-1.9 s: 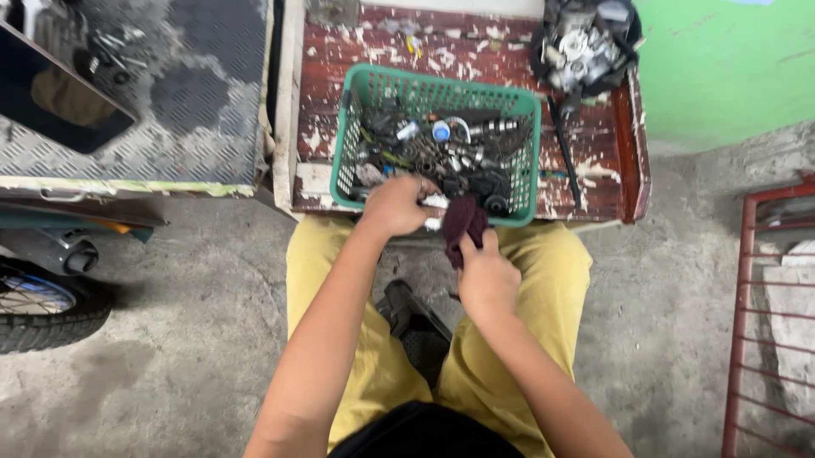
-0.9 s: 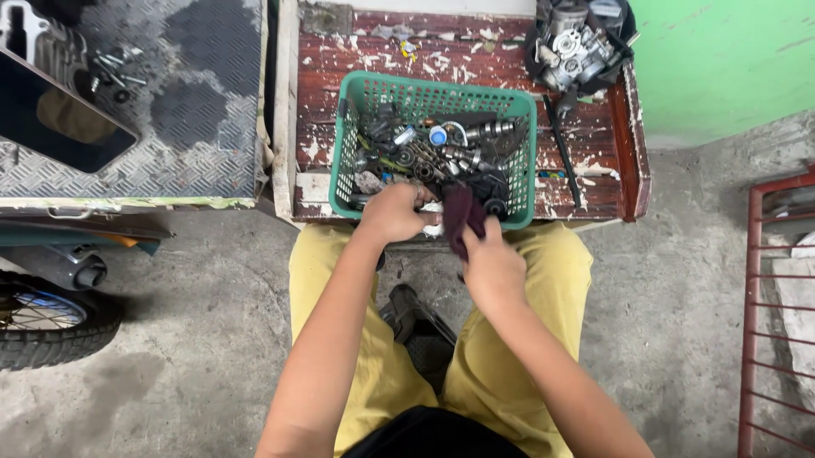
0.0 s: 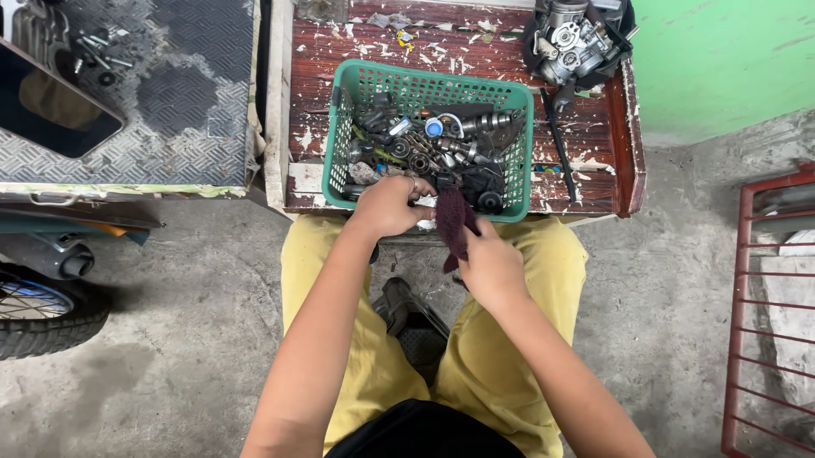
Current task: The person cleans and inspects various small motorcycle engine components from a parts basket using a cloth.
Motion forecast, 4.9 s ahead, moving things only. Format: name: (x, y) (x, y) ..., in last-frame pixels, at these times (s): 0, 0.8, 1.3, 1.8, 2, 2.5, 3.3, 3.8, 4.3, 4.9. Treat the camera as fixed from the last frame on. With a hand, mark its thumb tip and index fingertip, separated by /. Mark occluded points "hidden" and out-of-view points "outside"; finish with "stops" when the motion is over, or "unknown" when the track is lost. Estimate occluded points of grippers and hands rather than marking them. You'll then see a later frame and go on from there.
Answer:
maroon cloth: (453, 223) (443, 209) (445, 215) (447, 213) (475, 246) (453, 236) (484, 218) (491, 282) (459, 233) (453, 211)
small metal sprocket: (427, 211) (425, 215) (423, 217) (423, 215) (429, 213) (431, 209) (505, 235) (533, 277) (450, 245) (470, 197)
left hand: (434, 218)/(432, 194) (431, 220)/(420, 203) (430, 221)/(426, 200) (430, 221)/(424, 195) (435, 217)/(424, 193) (439, 215)/(426, 192) (505, 260)/(498, 232) (447, 269)/(451, 258) (444, 263)/(452, 242) (476, 175)/(465, 184)
right hand: (464, 257)/(458, 229) (457, 246)/(448, 210) (460, 251)/(450, 216) (467, 250)/(450, 217) (480, 253)/(469, 232) (444, 267)/(446, 243) (536, 222)/(490, 216) (539, 237)/(516, 222) (466, 251)/(471, 216) (479, 187)/(481, 177)

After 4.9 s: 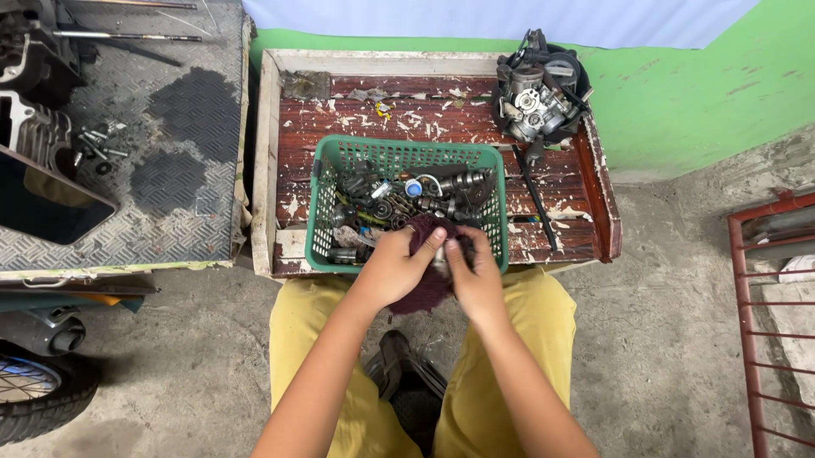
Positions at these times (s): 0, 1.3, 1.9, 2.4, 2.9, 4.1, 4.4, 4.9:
maroon cloth: (427, 267) (412, 238) (415, 239) (417, 236) (410, 255) (485, 342) (553, 288) (547, 221)
small metal sprocket: (442, 253) (614, 80) hidden hidden hidden hidden hidden hidden
left hand: (443, 235)/(436, 241) (420, 231)/(414, 234) (428, 239)/(421, 233) (429, 226)/(418, 228) (391, 221)/(390, 205) (422, 262)/(410, 256) (407, 261)/(390, 231) (410, 257)/(385, 237)
right hand: (450, 243)/(453, 233) (627, 74)/(635, 65) (603, 79)/(601, 74) (483, 183)/(485, 171) (467, 231)/(470, 218) (535, 332)/(508, 313) (604, 279)/(571, 258) (573, 204)/(555, 191)

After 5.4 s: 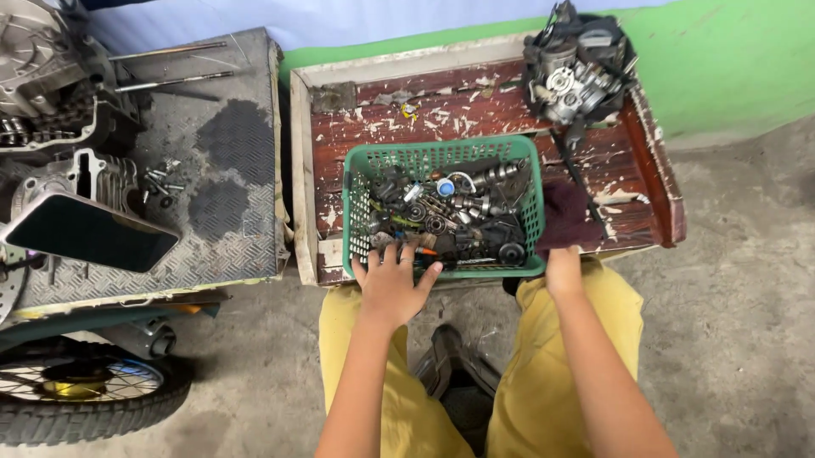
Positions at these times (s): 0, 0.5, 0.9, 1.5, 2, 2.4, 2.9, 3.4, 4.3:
maroon cloth: (567, 218) (556, 197) (555, 197) (554, 199) (553, 201) (552, 205) (547, 199) stops
left hand: (437, 265)/(409, 240) (439, 269)/(410, 252) (438, 272)/(414, 249) (453, 231)/(453, 209) (472, 229)/(481, 192) (472, 229)/(479, 202) (474, 224)/(477, 199) (469, 223)/(479, 194) (462, 231)/(477, 201)
right hand: (552, 240)/(548, 230) (537, 213)/(534, 202) (539, 217)/(533, 222) (548, 206)/(536, 211) (543, 208)/(531, 220) (539, 205)/(528, 215) (537, 195)/(531, 187) (528, 193)/(521, 193) (528, 192)/(520, 195)

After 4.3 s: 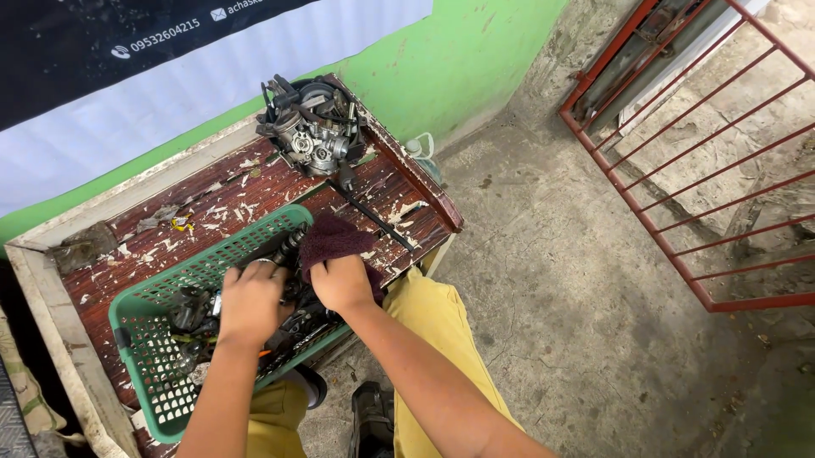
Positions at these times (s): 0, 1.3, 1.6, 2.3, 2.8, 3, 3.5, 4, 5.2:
maroon cloth: (335, 244) (308, 317) (321, 321) (307, 307) (292, 322) (297, 325) (283, 326) (274, 323) (293, 320)
short steel camshaft with bearing: hidden (260, 362) (263, 366) (281, 309) (265, 317) (269, 313) (285, 323) (282, 313) (282, 337)
left hand: (285, 312)/(284, 277) (290, 360)/(257, 333) (287, 358)/(247, 316) (282, 339)/(271, 328) (252, 344)/(239, 350) (255, 343)/(250, 333) (254, 340)/(235, 327) (220, 342)/(226, 336) (282, 344)/(258, 322)
right hand: (315, 252)/(315, 255) (297, 327)/(294, 327) (305, 310)/(296, 310) (314, 279)/(302, 285) (297, 292)/(287, 293) (291, 300)/(287, 296) (296, 303)/(293, 310) (289, 295)/(280, 291) (284, 301)/(278, 294)

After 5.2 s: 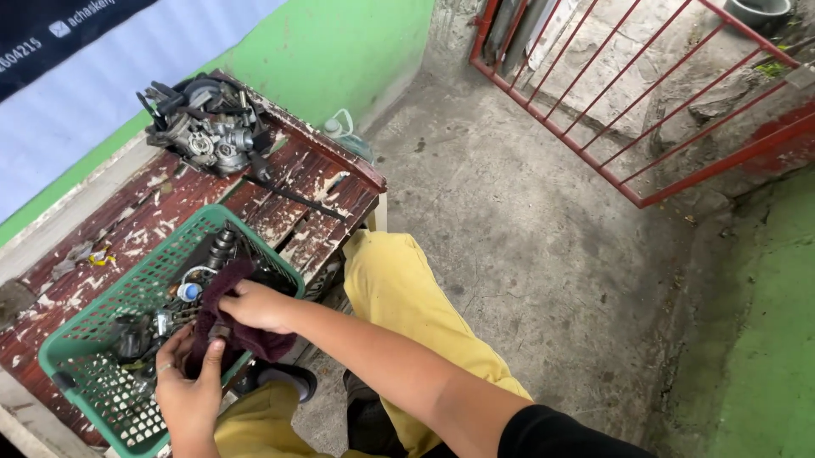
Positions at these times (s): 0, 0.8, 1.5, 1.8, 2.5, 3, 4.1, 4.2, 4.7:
maroon cloth: (233, 318) (231, 317) (244, 299) (219, 314) (237, 311) stops
short steel camshaft with bearing: (219, 335) (197, 328) (201, 325) (187, 340) (211, 334) hidden (209, 330) stops
left hand: (220, 341)/(189, 328) (175, 350)/(176, 343) (224, 338)/(179, 328) (213, 339)/(172, 334) (236, 328)/(198, 323) (236, 335)/(200, 326) (219, 349)/(189, 325) (226, 351)/(189, 326) (219, 345)/(189, 328)
right hand: (216, 302)/(210, 298) (221, 302)/(212, 299) (228, 298)/(219, 295) (207, 323)/(195, 317) (220, 301)/(218, 296) (224, 306)/(223, 299) (226, 310)/(215, 309) (222, 307)/(211, 306) (221, 307)/(212, 303)

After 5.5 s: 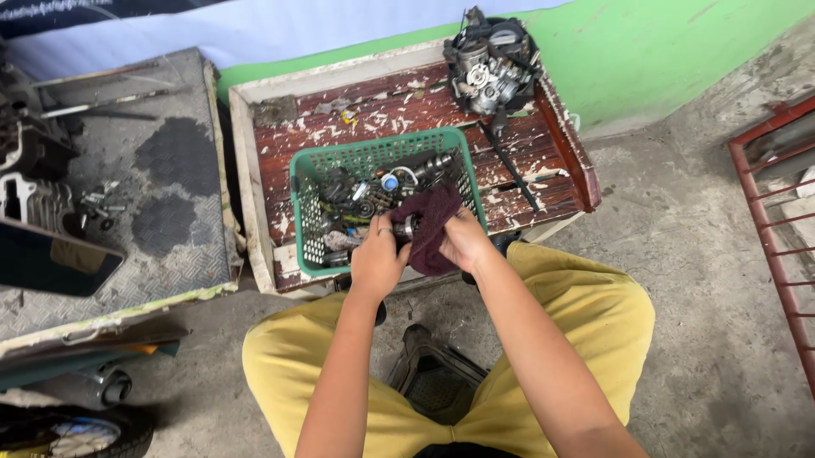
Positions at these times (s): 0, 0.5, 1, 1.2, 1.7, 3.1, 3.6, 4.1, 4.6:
maroon cloth: (430, 226) (416, 230) (404, 235) (407, 235) (411, 233) (453, 226) (416, 224) (407, 217) (435, 228)
left hand: (410, 244)/(389, 212) (399, 252)/(387, 225) (404, 247)/(381, 224) (392, 255)/(371, 221) (397, 246)/(385, 216) (413, 234)/(407, 210) (413, 229)/(395, 219) (412, 227)/(394, 213) (418, 226)/(402, 207)
right hand: (434, 206)/(428, 203) (413, 219)/(409, 210) (401, 224)/(395, 215) (400, 231)/(399, 219) (415, 226)/(417, 217) (489, 217)/(498, 217) (417, 227)/(417, 213) (415, 218)/(408, 199) (442, 204)/(427, 202)

